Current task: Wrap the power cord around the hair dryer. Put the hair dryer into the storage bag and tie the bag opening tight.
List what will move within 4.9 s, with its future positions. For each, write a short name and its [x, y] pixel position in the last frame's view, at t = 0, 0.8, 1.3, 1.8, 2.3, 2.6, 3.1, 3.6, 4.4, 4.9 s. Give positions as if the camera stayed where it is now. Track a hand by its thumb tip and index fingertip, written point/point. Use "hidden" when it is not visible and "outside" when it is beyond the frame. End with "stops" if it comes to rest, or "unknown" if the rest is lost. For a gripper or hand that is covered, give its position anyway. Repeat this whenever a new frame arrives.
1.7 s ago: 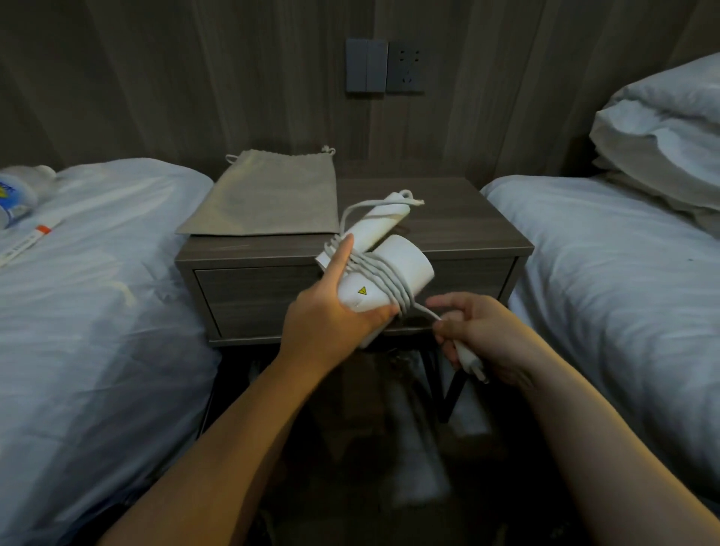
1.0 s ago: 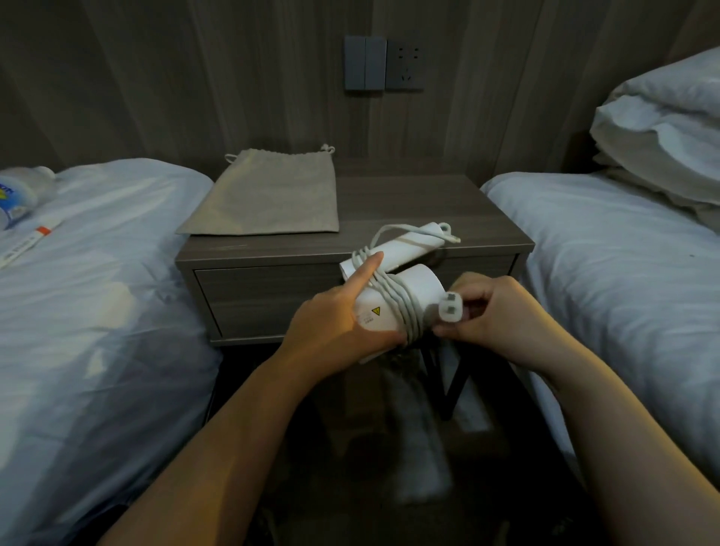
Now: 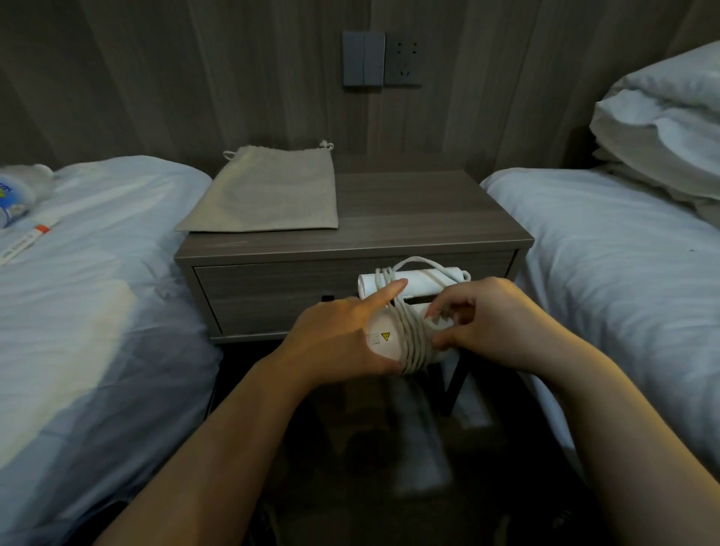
white hair dryer with cord: [407, 321] [418, 346] [399, 310] [421, 170] [409, 165] [419, 158] [474, 118] [459, 168] [407, 226] [407, 236]
beige drawstring storage bag: [271, 191] [271, 191] [271, 191] [271, 191] [261, 195] [261, 195] [364, 199] [358, 191] [335, 174] [357, 166]
left hand: [407, 361]/[406, 269] [403, 382]/[419, 275] [382, 275]/[350, 206] [331, 198]/[335, 186] [344, 183]/[324, 179] [320, 166]/[319, 165] [321, 197]/[322, 199] [370, 220]/[363, 233] [358, 181]/[360, 189] [388, 185]/[382, 192]
right hand: [428, 342]/[425, 320] [439, 367]/[417, 310] [437, 307]/[417, 273] [454, 158]/[435, 177] [437, 156]/[438, 172] [447, 144]/[432, 171] [524, 114]/[467, 147] [502, 154]/[459, 181] [455, 202]/[433, 206] [424, 217]/[434, 209]

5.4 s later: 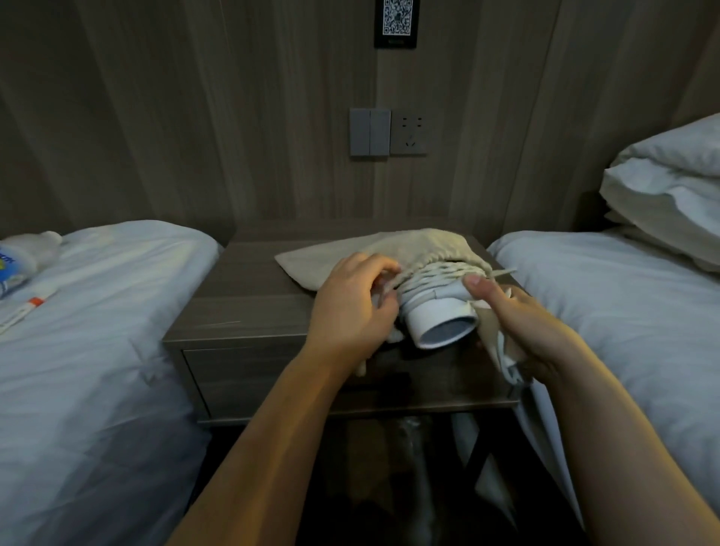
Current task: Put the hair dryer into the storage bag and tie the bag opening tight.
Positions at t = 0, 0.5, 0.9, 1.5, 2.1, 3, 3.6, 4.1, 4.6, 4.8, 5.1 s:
white hair dryer with cord: [439, 298] [454, 291] [431, 289] [431, 302] [428, 295] [405, 293] [401, 293] [377, 286] [368, 281] [355, 278] [358, 278]
beige drawstring storage bag: [377, 252] [385, 260] [332, 264] [402, 283] [389, 261] [349, 250] [347, 255] [337, 249] [331, 246] [340, 241] [348, 241]
left hand: [398, 287]/[399, 270] [420, 318]/[413, 317] [412, 240]/[418, 222] [490, 240]/[488, 245] [382, 315]/[382, 307] [364, 293]/[362, 309] [352, 293]/[347, 306] [342, 287]/[339, 303] [349, 298]/[347, 307] [324, 282]/[326, 294] [326, 279]/[329, 267]
right hand: [459, 273]/[454, 290] [481, 252]/[463, 280] [442, 271]/[455, 273] [435, 281]/[480, 277] [441, 268]/[492, 260] [402, 244]/[417, 264] [408, 327]/[420, 227] [377, 309]/[389, 230] [359, 294]/[395, 270] [377, 268]/[386, 248] [416, 294]/[407, 252]

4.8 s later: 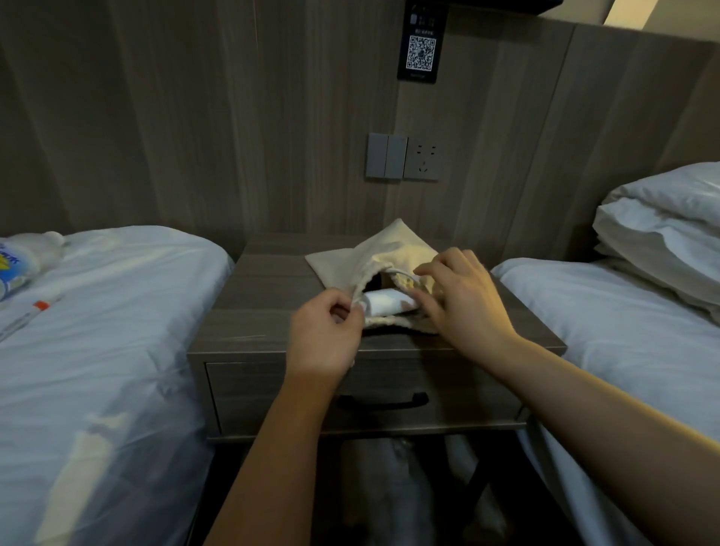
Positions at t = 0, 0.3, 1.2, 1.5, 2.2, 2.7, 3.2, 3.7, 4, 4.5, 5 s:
white hair dryer with cord: [390, 297] [394, 298] [375, 302] [373, 299] [422, 291] hidden hidden hidden hidden hidden hidden
beige drawstring storage bag: [378, 261] [383, 261] [385, 259] [381, 264] [438, 288] [491, 391] [445, 481] [425, 496] [426, 482] [458, 527] outside
left hand: [359, 300]/[361, 312] [362, 297]/[366, 285] [347, 306]/[347, 308] [342, 300]/[343, 300] [359, 257]/[377, 261] [372, 270]/[412, 271] [375, 410]/[380, 428] [369, 402]/[370, 423] [331, 397]/[344, 392] [368, 441]/[371, 424] [453, 482]/[460, 465]
right hand: [409, 289]/[417, 269] [440, 315]/[431, 274] [371, 310]/[380, 252] [376, 302]/[390, 243] [503, 268]/[493, 294] [590, 228]/[570, 277] [531, 391]/[541, 421] [497, 407]/[498, 425] [522, 385]/[517, 400] [492, 381]/[490, 396] [506, 377]/[500, 392]

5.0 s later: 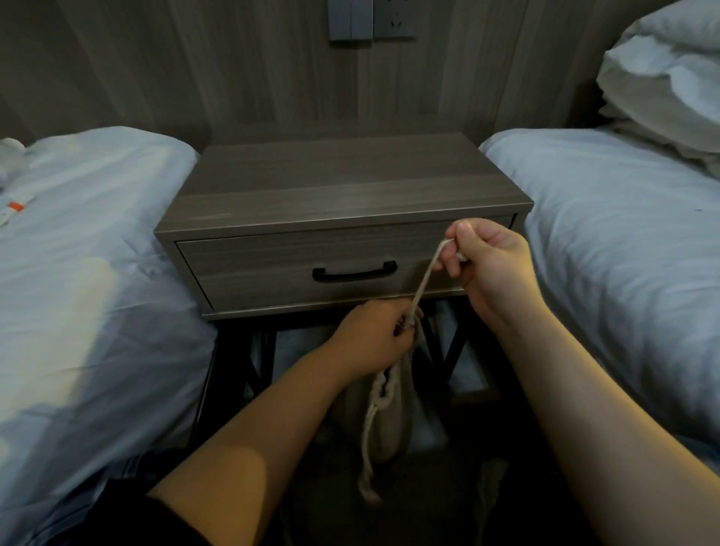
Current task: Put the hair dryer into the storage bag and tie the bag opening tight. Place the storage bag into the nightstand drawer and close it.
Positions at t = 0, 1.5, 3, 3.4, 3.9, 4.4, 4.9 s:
beige drawstring storage bag: [380, 408] [405, 340] [414, 367] [373, 332] [363, 314] [358, 312] [407, 317]
left hand: [410, 325]/[420, 313] [357, 266]/[360, 289] [413, 296]/[400, 307] [379, 243]/[379, 269] [333, 221]/[356, 223] [309, 221]/[326, 228] [344, 302]/[344, 308]
right hand: [455, 224]/[444, 235] [438, 289]/[448, 296] [477, 236]/[464, 253] [384, 352]/[374, 315] [382, 366]/[371, 299] [379, 347]/[379, 290] [418, 305]/[414, 247]

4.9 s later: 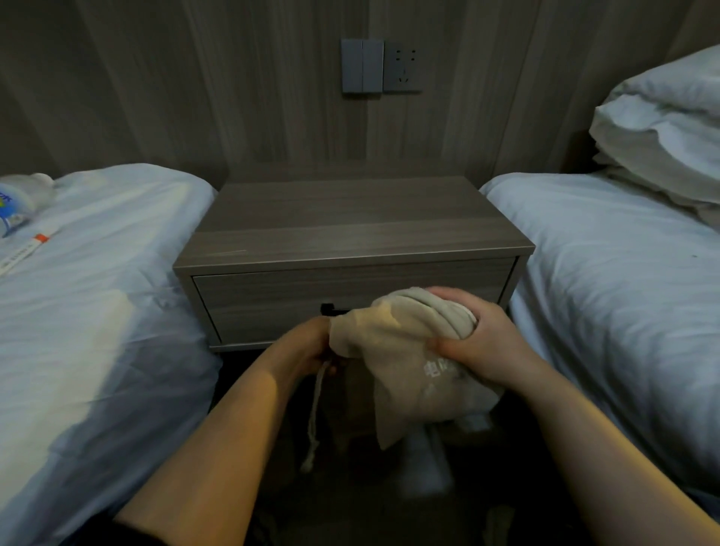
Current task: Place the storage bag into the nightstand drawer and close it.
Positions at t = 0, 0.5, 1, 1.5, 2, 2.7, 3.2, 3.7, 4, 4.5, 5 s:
beige drawstring storage bag: [416, 358] [444, 341] [452, 344] [453, 296] [417, 312] [404, 325] [388, 319] [399, 316] [399, 316] hidden hidden
wooden nightstand drawer with black handle: [356, 296] [359, 302] [352, 342] [345, 419] [345, 419] [345, 419] [345, 419] [370, 455] [368, 417] [362, 314] [360, 291]
left hand: [351, 338]/[352, 345] [346, 300]/[353, 320] [322, 271]/[325, 281] [315, 250]/[346, 295] [346, 260]/[372, 296] [359, 290]/[356, 305] [366, 323]/[364, 307] [386, 396]/[389, 375] [382, 363]/[382, 354] [364, 304]/[361, 236] [360, 285]/[349, 232]
right hand: [426, 345]/[423, 288] [459, 328]/[453, 284] [474, 316]/[468, 276] [478, 255]/[459, 266] [424, 276]/[432, 278] [412, 276]/[401, 297] [405, 311]/[419, 282] [416, 393]/[412, 375] [415, 374]/[413, 359] [398, 300]/[402, 238] [394, 282]/[401, 240]

